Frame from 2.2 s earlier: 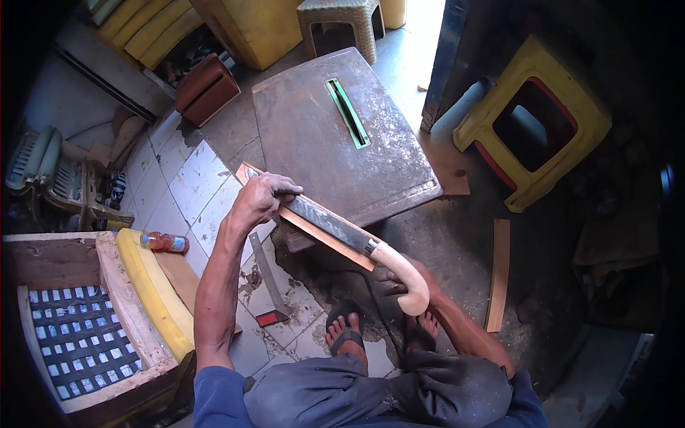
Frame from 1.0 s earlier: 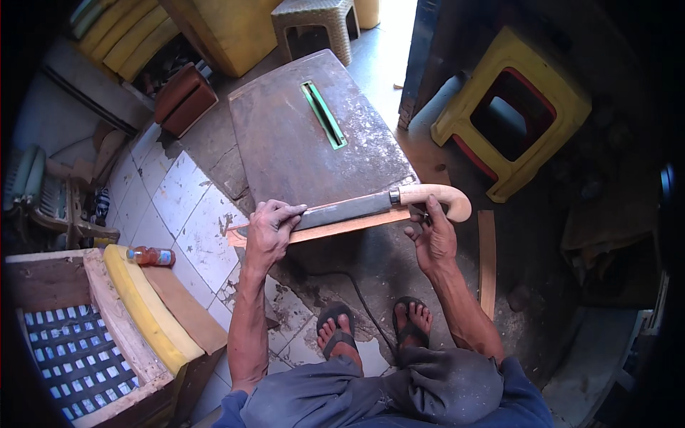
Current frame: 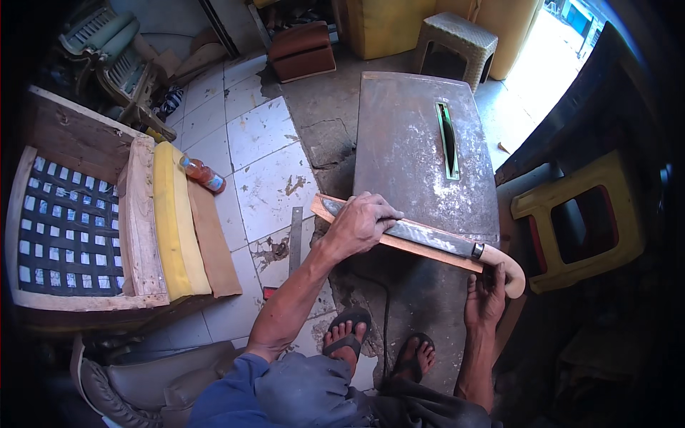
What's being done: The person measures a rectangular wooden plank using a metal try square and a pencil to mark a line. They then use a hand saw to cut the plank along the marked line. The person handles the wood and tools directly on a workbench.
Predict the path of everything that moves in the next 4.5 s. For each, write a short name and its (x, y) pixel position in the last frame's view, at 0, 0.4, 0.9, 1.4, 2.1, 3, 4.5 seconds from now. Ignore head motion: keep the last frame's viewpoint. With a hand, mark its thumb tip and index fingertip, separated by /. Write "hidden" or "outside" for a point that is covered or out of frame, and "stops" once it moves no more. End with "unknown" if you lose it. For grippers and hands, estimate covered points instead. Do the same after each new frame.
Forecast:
machete with curved wooden handle: (428, 236) (427, 238) (433, 241) (426, 247) (429, 252) stops
left hand: (393, 222)/(399, 214) (388, 223)/(397, 214) (388, 224)/(400, 218) (380, 228)/(395, 222) (379, 232)/(394, 224) stops
right hand: (505, 267)/(495, 258) (500, 271)/(494, 264) (472, 287)/(472, 276) (501, 245)/(495, 243) (489, 242)/(486, 241) stops

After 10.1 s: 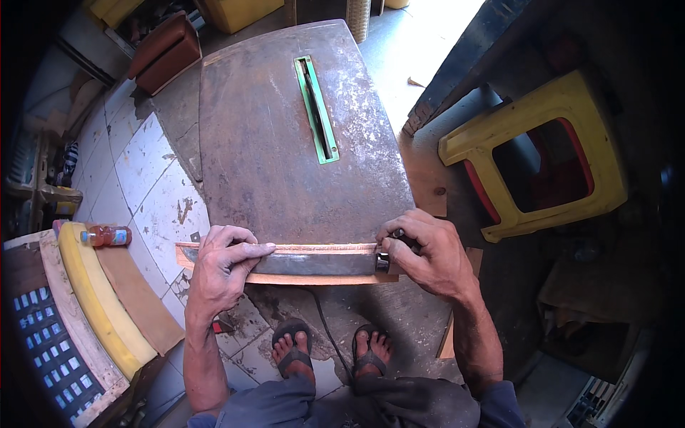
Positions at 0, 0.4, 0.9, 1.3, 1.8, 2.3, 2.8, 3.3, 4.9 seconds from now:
short dark pencil: (397, 233) (396, 234) (394, 233) (396, 234) (395, 234) (415, 306) (404, 305) (406, 304) (411, 302)
right hand: (391, 246)/(388, 238) (392, 244)/(388, 237) (390, 244)/(386, 236) (391, 245)/(387, 237) (390, 244)/(388, 235) (401, 300)/(402, 290) (393, 293)/(393, 285) (394, 290)/(396, 282) (395, 287)/(395, 279)

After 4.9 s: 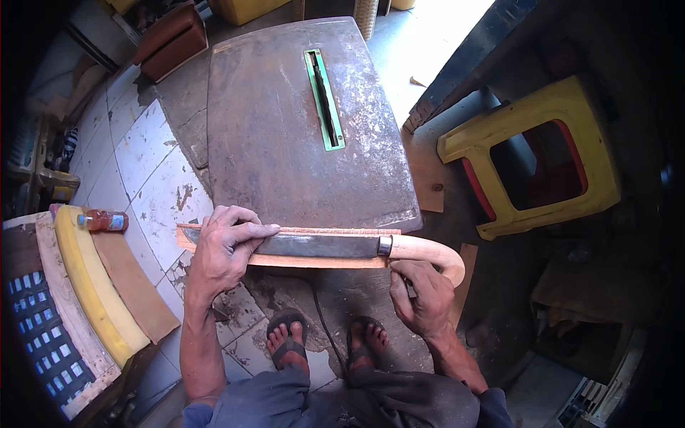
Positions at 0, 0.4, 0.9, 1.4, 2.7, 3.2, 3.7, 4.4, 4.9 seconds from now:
short dark pencil: (410, 289) (405, 290) (405, 291) (404, 278) (420, 236) (423, 228) (410, 220) stops
right hand: (394, 274)/(395, 265) (390, 277)/(391, 268) (390, 277)/(390, 268) (397, 295)/(397, 280) (411, 240)/(407, 227) (411, 233)/(407, 227) (399, 224)/(401, 223) stops

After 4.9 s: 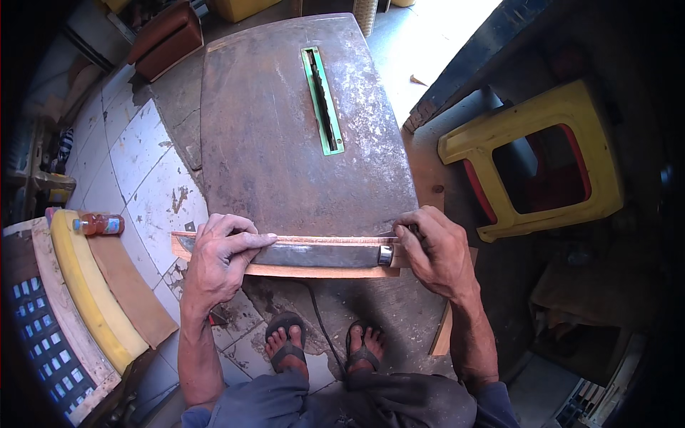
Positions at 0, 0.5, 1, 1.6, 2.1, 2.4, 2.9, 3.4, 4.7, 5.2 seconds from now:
short dark pencil: (413, 229) (415, 236) (415, 302) (415, 297) (418, 293) (418, 294) (416, 294) (416, 294) (416, 295) (405, 292)
right hand: (403, 232)/(403, 227) (403, 238)/(402, 232) (400, 289)/(402, 278) (398, 286)/(400, 276) (400, 283)/(402, 273) (399, 283)/(401, 274) (397, 284)/(398, 274) (398, 283)/(399, 274) (399, 282)/(399, 274) (388, 281)/(389, 269)

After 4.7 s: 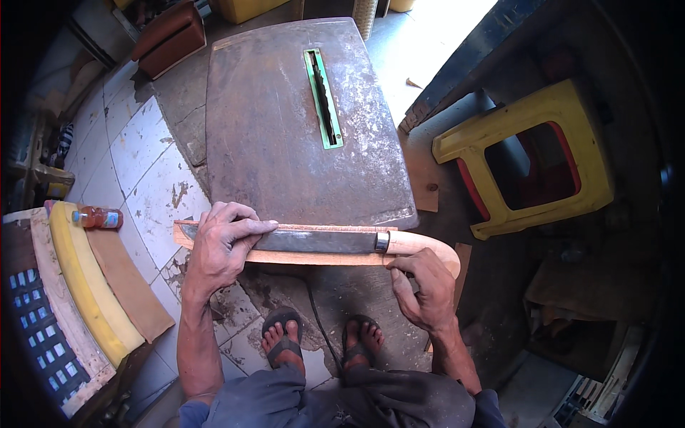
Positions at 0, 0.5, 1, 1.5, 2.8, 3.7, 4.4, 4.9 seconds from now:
machete with curved wooden handle: (323, 241) (322, 241) (322, 241) (329, 243) (384, 254) (389, 250) stops
tapered wooden plank: (286, 257) (285, 257) (285, 257) (287, 253) (294, 218) stops
short dark pencil: (412, 282) (401, 280) (400, 278) (425, 232) hidden (415, 199) (410, 207) (406, 223)
left hand: (253, 237)/(268, 223) (257, 236)/(270, 223) (255, 236)/(269, 224) (248, 225)/(260, 210) (382, 224)/(385, 169) (388, 229)/(387, 174) stops
right hand: (395, 270)/(395, 262) (384, 269)/(385, 257) (384, 267)/(385, 254) (409, 269)/(428, 244) (373, 313)/(374, 299) (417, 205)/(416, 197) (409, 213)/(412, 204) (407, 222)/(409, 210)

